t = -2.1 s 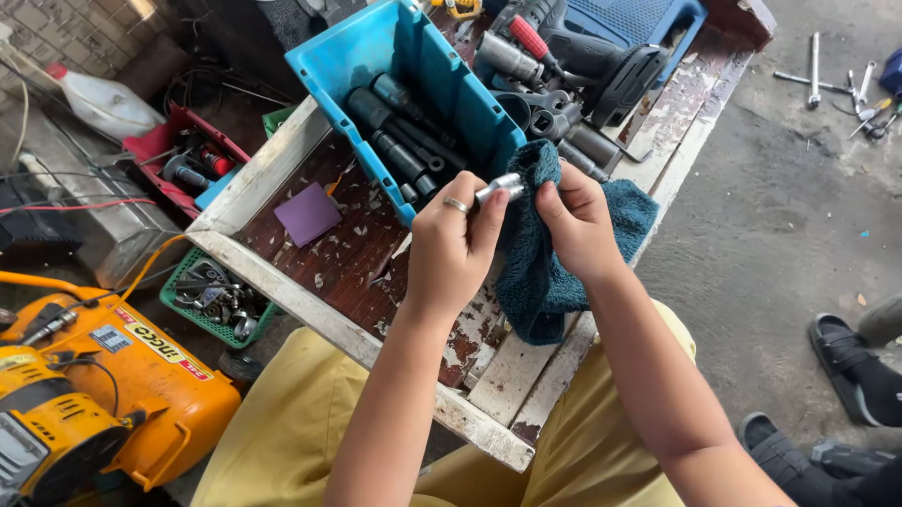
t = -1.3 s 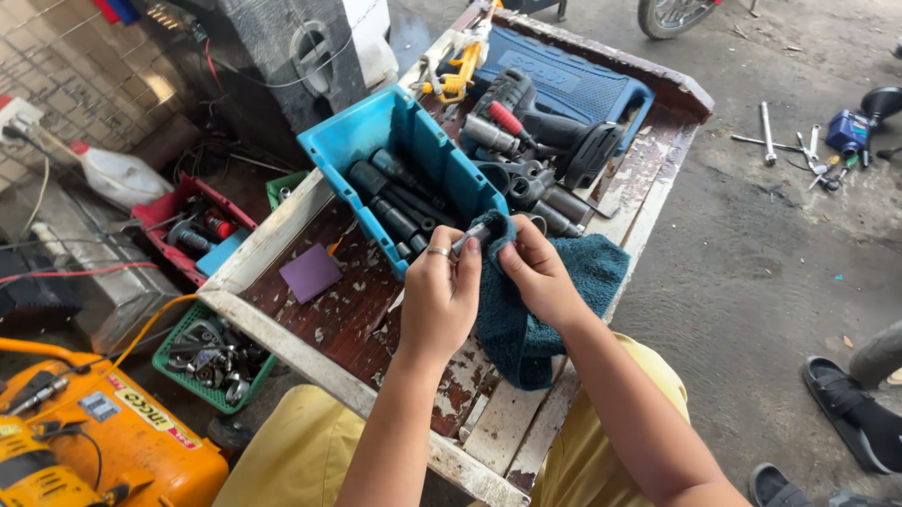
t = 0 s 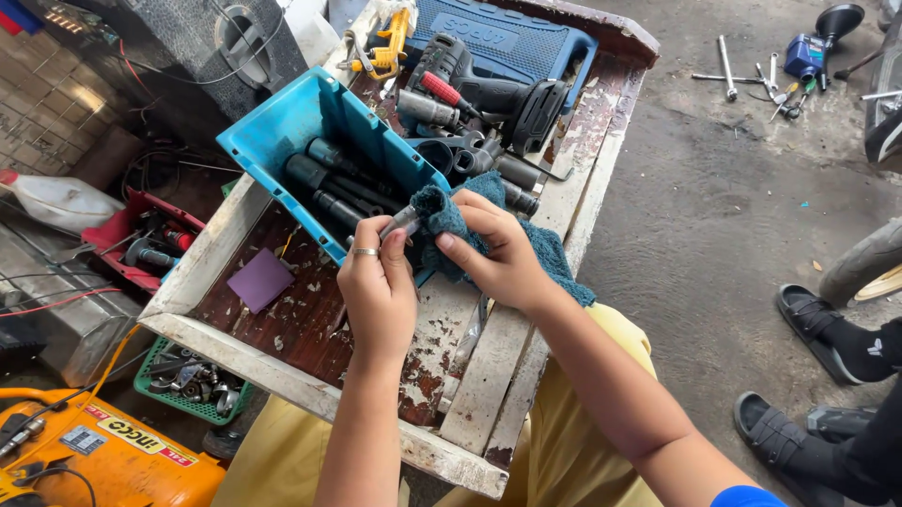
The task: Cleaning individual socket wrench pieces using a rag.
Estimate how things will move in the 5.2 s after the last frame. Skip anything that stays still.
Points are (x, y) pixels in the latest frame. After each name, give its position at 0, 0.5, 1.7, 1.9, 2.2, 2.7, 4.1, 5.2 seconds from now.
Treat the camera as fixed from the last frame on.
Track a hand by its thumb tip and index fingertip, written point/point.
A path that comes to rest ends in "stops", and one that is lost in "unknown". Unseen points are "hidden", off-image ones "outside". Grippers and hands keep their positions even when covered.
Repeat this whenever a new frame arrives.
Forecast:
dark teal rag: (507, 232) (475, 252) (494, 237) (481, 241) (479, 256) (473, 239) (501, 254) (490, 250)
chrome deep socket: (402, 223) (415, 231) (414, 226) (414, 220) (418, 227) (402, 225) (398, 249) (401, 251)
left hand: (395, 229)/(405, 229) (416, 235)/(422, 235) (424, 236)/(405, 228) (423, 229)/(402, 218) (433, 230)/(413, 211) (411, 230)/(405, 206) (367, 234)/(377, 228) (367, 238)/(375, 227)
right hand: (433, 234)/(425, 233) (439, 247)/(434, 238) (523, 183)/(495, 184) (492, 209)/(473, 213) (452, 236)/(433, 239) (485, 212)/(462, 210) (422, 238)/(424, 248) (425, 241)/(432, 260)

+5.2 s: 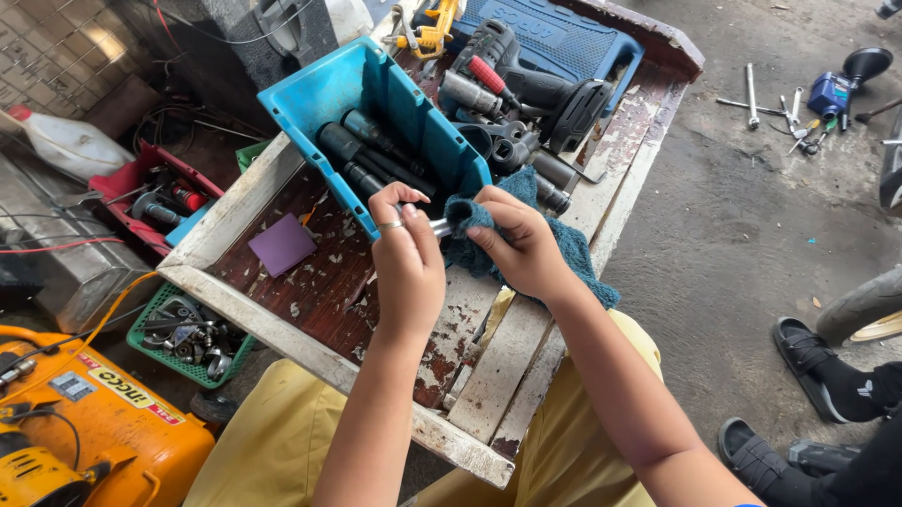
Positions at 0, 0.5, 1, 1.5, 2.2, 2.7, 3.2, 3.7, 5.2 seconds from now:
dark teal rag: (528, 237) (501, 226) (488, 234) (506, 241) (538, 231) (586, 195) (687, 191) (678, 195) (667, 195)
chrome deep socket: (438, 228) (440, 208) (438, 200) (480, 214) (564, 164) hidden hidden hidden hidden
left hand: (406, 211)/(414, 201) (432, 212)/(411, 196) (453, 210)/(410, 195) (489, 227)/(467, 206) (420, 199)/(405, 189) (350, 214)/(337, 205) (419, 210)/(422, 192) (385, 196)/(385, 196) (389, 198)/(394, 194)
right hand: (464, 221)/(467, 241) (517, 181)/(498, 185) (491, 212)/(473, 202) (500, 190)/(495, 191) (533, 152)/(534, 147) (680, 122)/(650, 124) (730, 157)/(708, 159) (734, 171)/(723, 163) (700, 170)/(675, 154)

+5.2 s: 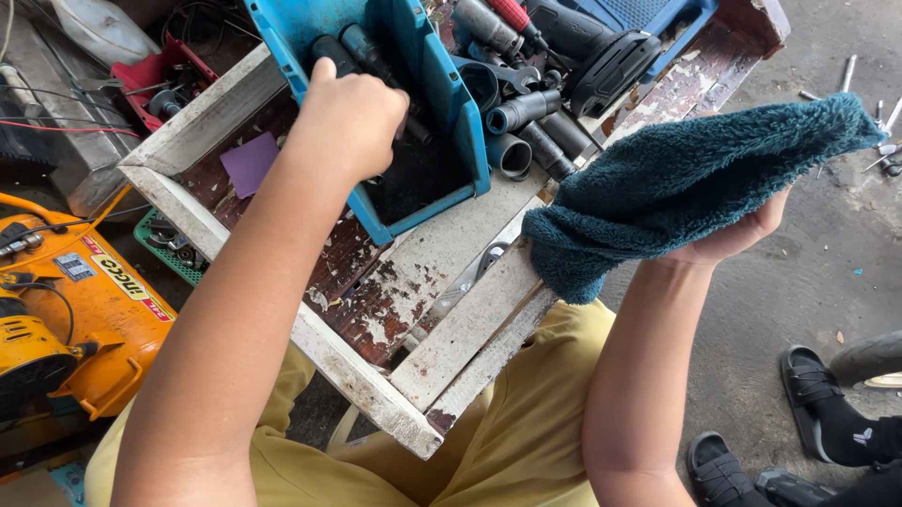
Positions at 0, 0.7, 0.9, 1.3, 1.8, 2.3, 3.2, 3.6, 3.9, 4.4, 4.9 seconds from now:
dark teal rag: (684, 187) (682, 191) (671, 186) (550, 170) (488, 199) (485, 203) (478, 201) (503, 230) (517, 235) (486, 231) (480, 234)
stubby chrome socket adapter: hidden hidden hidden (438, 143) (479, 162) (478, 163) (475, 164) (465, 183) (478, 186) (454, 149) (450, 155)
left hand: (373, 135)/(379, 132) (380, 187)/(368, 164) (383, 201)/(368, 175) (421, 145)/(435, 108) (460, 193)/(423, 106) (425, 161)/(398, 130) (456, 200)/(433, 155) (454, 191)/(428, 196) (475, 206)/(448, 187) (444, 157)/(447, 124) (450, 167)/(450, 141)
right hand: (732, 162)/(706, 136) (706, 160)/(679, 131) (701, 157)/(672, 126) (588, 155)/(578, 155) (510, 150)/(486, 145) (495, 152)/(503, 135) (501, 147)/(487, 124) (485, 156)/(496, 154) (519, 143)/(505, 151) (460, 168)/(474, 127) (450, 160)/(452, 130)

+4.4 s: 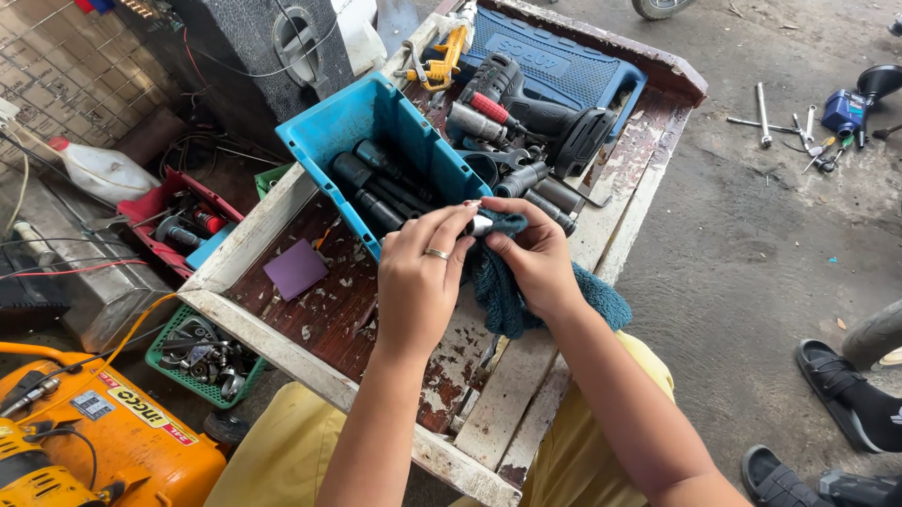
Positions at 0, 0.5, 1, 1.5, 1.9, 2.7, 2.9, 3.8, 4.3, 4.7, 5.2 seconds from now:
left hand: (477, 233)/(478, 207) (481, 239)/(478, 219) (490, 245)/(477, 219) (477, 252)/(469, 224) (480, 251)/(457, 220) (469, 242)/(465, 214) (479, 239)/(465, 219) (497, 250)/(483, 230) (493, 247)/(473, 233) (495, 245)/(473, 234) (482, 238)/(464, 228)
right hand: (483, 237)/(486, 202) (476, 233)/(469, 207) (490, 228)/(479, 207) (490, 247)/(483, 209) (497, 238)/(484, 203) (488, 239)/(477, 196) (485, 249)/(468, 209) (495, 230)/(481, 218) (493, 229)/(489, 196) (508, 214)/(510, 206) (492, 221)/(482, 203)

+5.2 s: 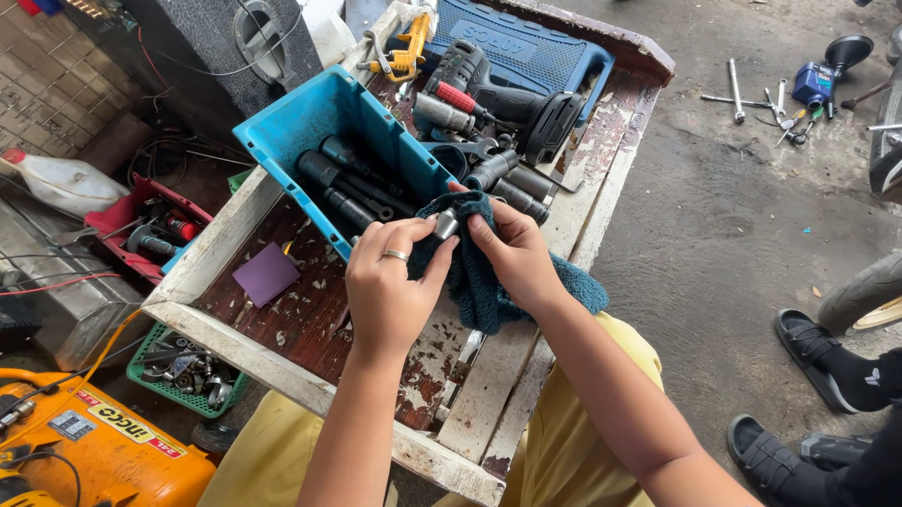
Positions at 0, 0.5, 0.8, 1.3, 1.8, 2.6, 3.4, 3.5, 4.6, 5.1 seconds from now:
stubby chrome socket adapter: (445, 225) (440, 220) (443, 221) (440, 219) (458, 232) (462, 247) (443, 230) (450, 230) (456, 231) (463, 238)
left hand: (455, 233)/(436, 224) (451, 230)/(434, 211) (452, 232)/(434, 210) (441, 228)/(430, 208) (464, 241)/(452, 220) (471, 259)/(458, 246) (452, 235)/(439, 211) (451, 235)/(445, 215) (449, 237)/(447, 221) (464, 242)/(457, 219)
right hand: (466, 216)/(455, 198) (453, 224)/(460, 206) (462, 221)/(469, 210) (469, 229)/(459, 200) (467, 231)/(466, 218) (469, 239)/(463, 230) (501, 226)/(456, 193) (526, 213)/(457, 186) (490, 206)/(470, 194) (482, 220)/(481, 218)

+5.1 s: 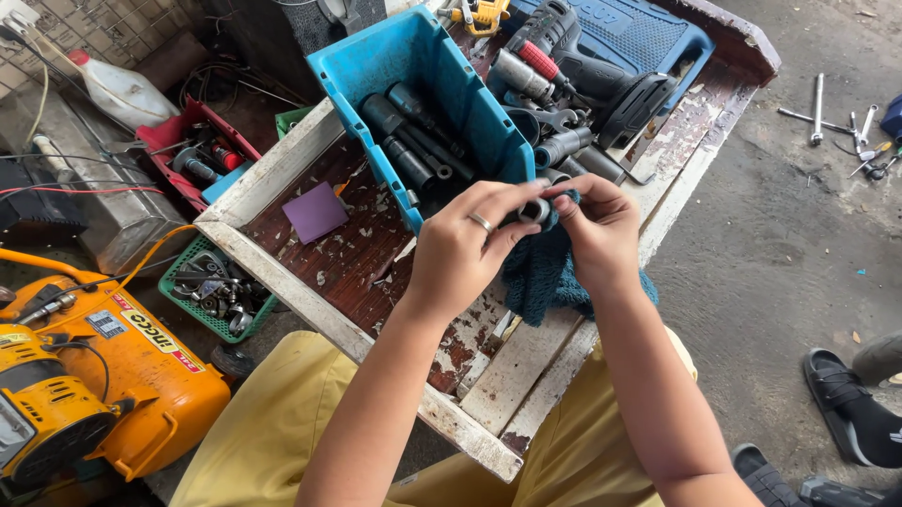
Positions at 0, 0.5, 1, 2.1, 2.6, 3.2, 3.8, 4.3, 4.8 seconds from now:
stubby chrome socket adapter: (534, 211) (515, 191) (519, 201) hidden hidden hidden hidden hidden hidden
left hand: (542, 215)/(541, 189) (523, 199)/(498, 169) (527, 212)/(519, 180) (493, 197)/(509, 160) (530, 216)/(510, 223) (515, 210)/(502, 218) (522, 222)/(507, 229) (515, 203)/(497, 206) (520, 218)/(500, 221)
right hand: (554, 197)/(550, 195) (587, 179)/(553, 165) (593, 180)/(574, 175) (512, 222)/(506, 220) (534, 210)/(543, 209) (529, 222)/(530, 202) (537, 218)/(528, 220) (520, 220)/(520, 204) (520, 240)/(524, 219)

